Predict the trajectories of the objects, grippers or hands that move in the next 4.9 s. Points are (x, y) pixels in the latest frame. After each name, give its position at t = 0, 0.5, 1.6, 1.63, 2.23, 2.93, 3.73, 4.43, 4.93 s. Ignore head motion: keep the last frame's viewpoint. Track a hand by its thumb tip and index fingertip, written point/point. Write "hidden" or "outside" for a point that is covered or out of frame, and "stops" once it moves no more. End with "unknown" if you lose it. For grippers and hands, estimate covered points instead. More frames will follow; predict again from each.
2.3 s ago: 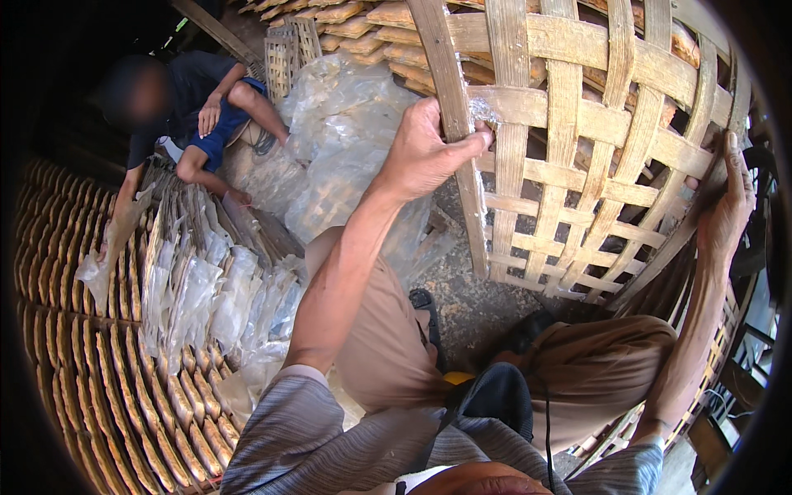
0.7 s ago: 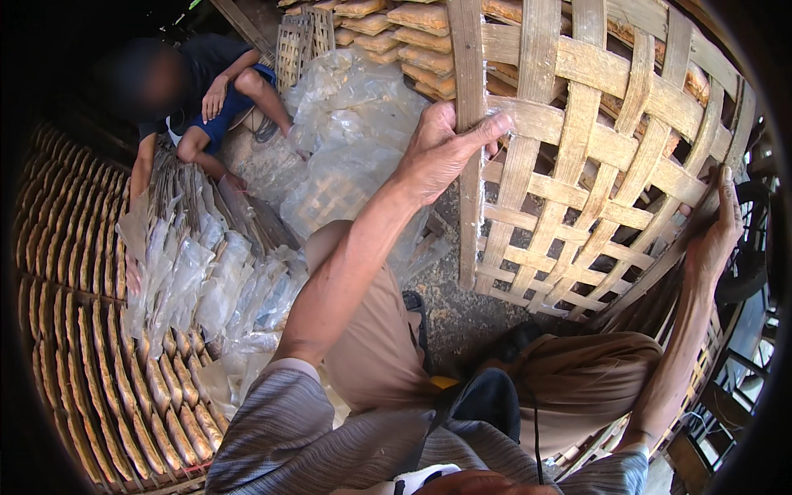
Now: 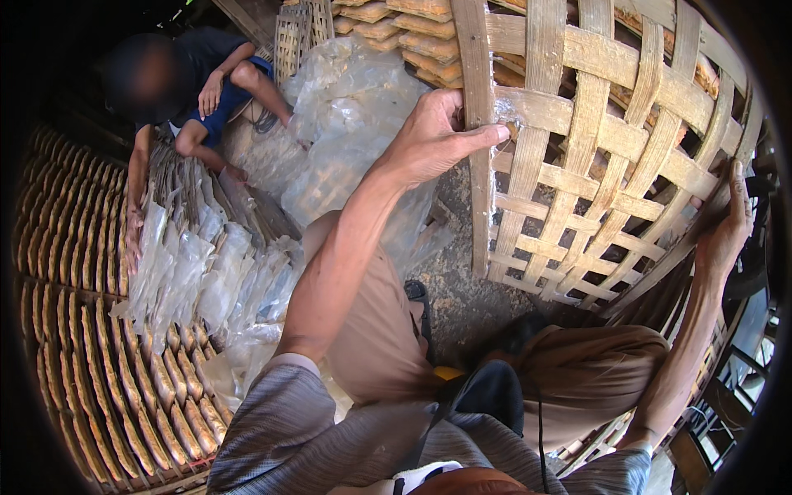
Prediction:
woven bamboo lattice tray: (601, 171) (609, 174) (600, 177) (600, 172) (591, 161) (592, 170) (588, 183) (562, 139) (556, 143)
left hand: (505, 141)/(504, 122) (508, 148)/(511, 128) (508, 153)/(500, 132) (508, 154)/(499, 134) (492, 107)/(503, 96) (501, 117)/(499, 126) (464, 70)/(486, 81) (394, 54)/(423, 64) (391, 53)/(420, 64)
right hand: (735, 175)/(729, 155) (729, 170)/(721, 157) (728, 164)/(722, 150) (729, 166)/(724, 150) (730, 177)/(728, 154) (723, 174)/(723, 152) (737, 171)/(725, 152) (658, 177)/(683, 134) (660, 164)/(669, 138)

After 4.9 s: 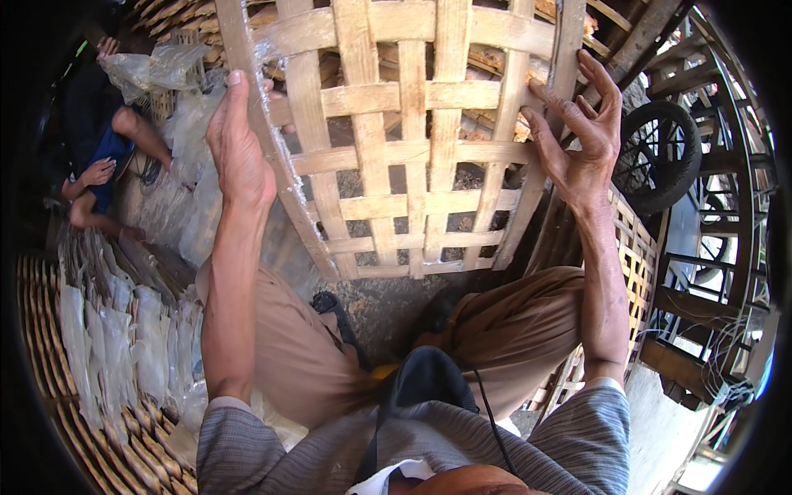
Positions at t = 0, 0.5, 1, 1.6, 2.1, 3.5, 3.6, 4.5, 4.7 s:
woven bamboo lattice tray: (408, 121) (427, 116) (434, 130) (388, 140) (394, 126) (405, 131) (408, 135) (418, 146) (435, 151)
left hand: (234, 78)/(265, 80) (268, 77)/(299, 68) (251, 75)/(292, 76) (232, 77)/(275, 99) (251, 83)/(293, 108) (266, 79)/(310, 92) (272, 73)/(314, 77) (275, 83)/(320, 112) (298, 91)/(338, 126)
right hand: (531, 113)/(535, 86) (597, 96)/(586, 88) (598, 88)/(603, 74) (332, 213)/(336, 197) (328, 201)/(325, 191) (339, 208)/(330, 195) (334, 209)/(334, 201) (338, 202)/(337, 191) (338, 195)/(339, 183)

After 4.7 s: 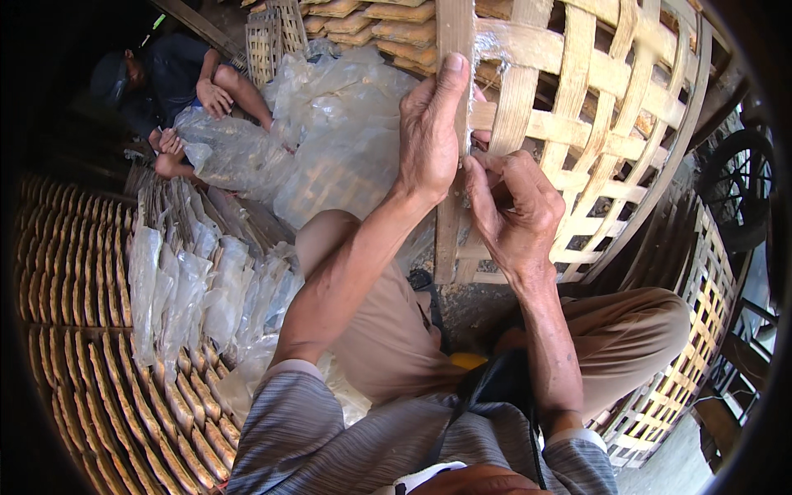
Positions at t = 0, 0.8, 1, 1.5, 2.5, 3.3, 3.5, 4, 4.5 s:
woven bamboo lattice tray: (575, 142) (568, 142) (571, 142) (565, 158) (550, 137) (534, 146) (499, 151) (511, 169) (511, 160)
left hand: (446, 58)/(480, 101) (474, 74)/(496, 112) (468, 73)/(493, 113) (433, 74)/(462, 108) (374, 78)/(409, 106) (357, 46)/(375, 31) (387, 49)/(402, 38) (462, 75)/(474, 68) (451, 76)/(467, 64)
right hand: (473, 171)/(477, 159) (523, 100)/(530, 63) (497, 120)/(497, 92) (652, 124)/(682, 111) (689, 116)/(685, 99) (681, 81)/(661, 88) (648, 63)/(676, 31) (496, 59)/(489, 34) (546, 1)/(561, 35)

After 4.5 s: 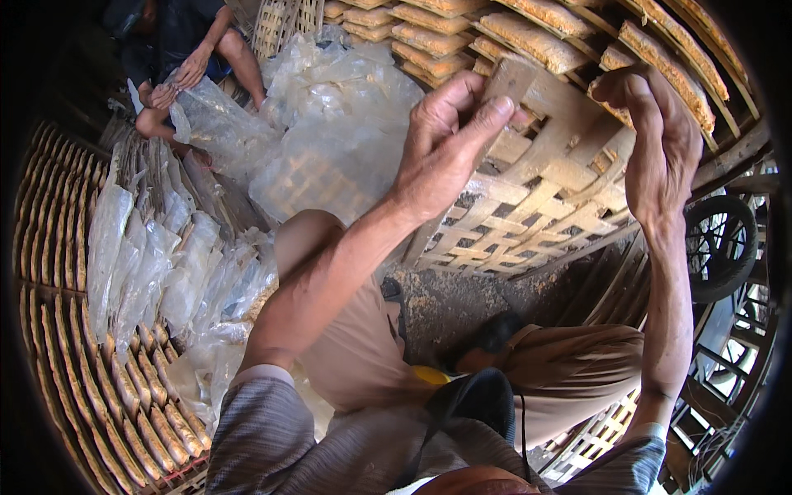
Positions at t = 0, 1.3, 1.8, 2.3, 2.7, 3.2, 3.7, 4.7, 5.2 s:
woven bamboo lattice tray: (538, 198) (528, 193) (564, 198) (586, 190) (581, 180) (579, 182) (575, 179) (585, 187) (588, 187)
left hand: (501, 104)/(515, 96) (450, 77)/(464, 71) (443, 54)/(452, 57) (492, 156)/(489, 149) (496, 113)/(496, 103) (510, 123)/(501, 119) (511, 152)/(505, 129) (507, 146)/(501, 117) (494, 175)/(496, 152)
right hand: (618, 72)/(611, 99) (597, 150)/(600, 162) (679, 152)/(657, 154) (708, 166)/(688, 161) (710, 172)/(694, 160) (704, 170)/(691, 157) (705, 172)/(692, 158) (710, 172)/(698, 159) (715, 175)/(702, 163)

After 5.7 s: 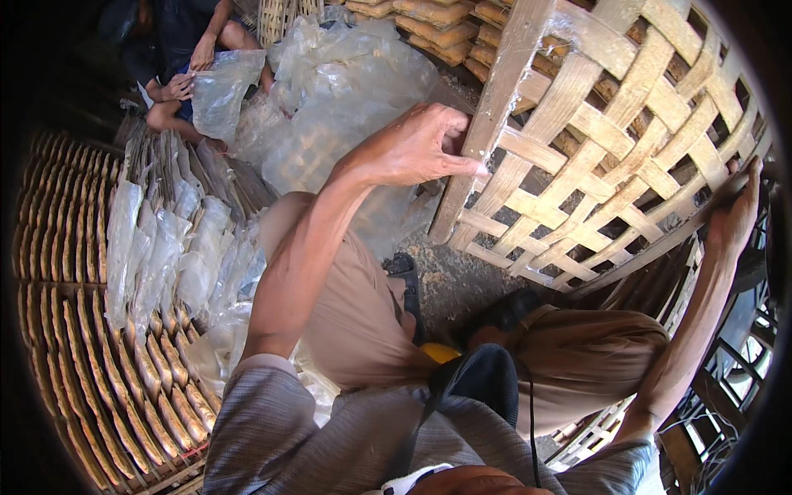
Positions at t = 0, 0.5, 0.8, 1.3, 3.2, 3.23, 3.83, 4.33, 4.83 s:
woven bamboo lattice tray: (606, 151) (607, 138) (605, 139) (596, 132) (469, 180) (476, 188) (488, 188) stops
left hand: (479, 166)/(480, 146) (491, 112)/(499, 86) (479, 119)/(484, 101) (484, 91)/(495, 88) (465, 85)/(454, 77) (480, 98)/(467, 88) (548, 136)/(535, 89) (538, 127)/(541, 95) (510, 87)/(499, 28)
right hand: (754, 164)/(745, 148) (760, 170)/(751, 155) (762, 176)/(752, 161) (759, 176)/(753, 162) (577, 139)/(580, 102) (574, 133)/(577, 84) (594, 138)/(590, 115) (587, 139)/(583, 115) (584, 128)/(586, 113)

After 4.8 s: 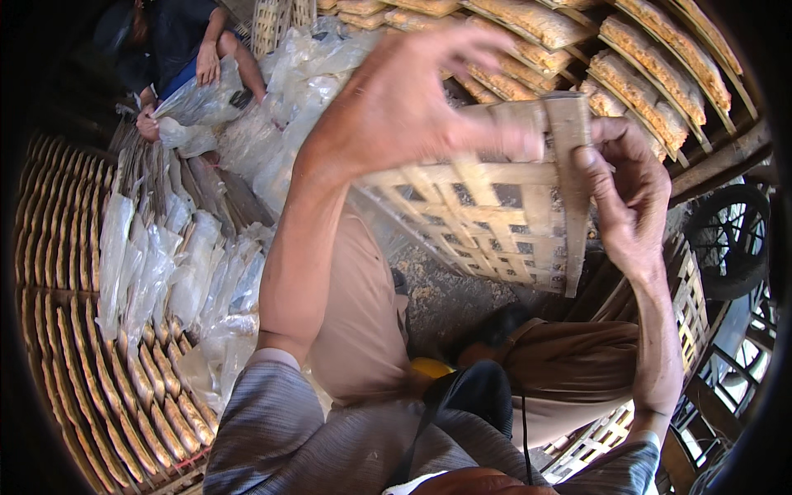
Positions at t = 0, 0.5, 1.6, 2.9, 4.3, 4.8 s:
woven bamboo lattice tray: (476, 210) (528, 181) (529, 194) (531, 216) (554, 158) (549, 164)
left hand: (500, 114)/(492, 51) (367, 47)/(368, 63) (419, 47)/(456, 75) (458, 65)/(494, 90) (455, 100)/(454, 86) (446, 85)/(450, 77)
right hand: (574, 156)/(577, 140) (676, 119)/(663, 109) (590, 54)/(591, 44) (511, 105)/(520, 51) (701, 156)/(684, 142) (700, 159)/(683, 145)

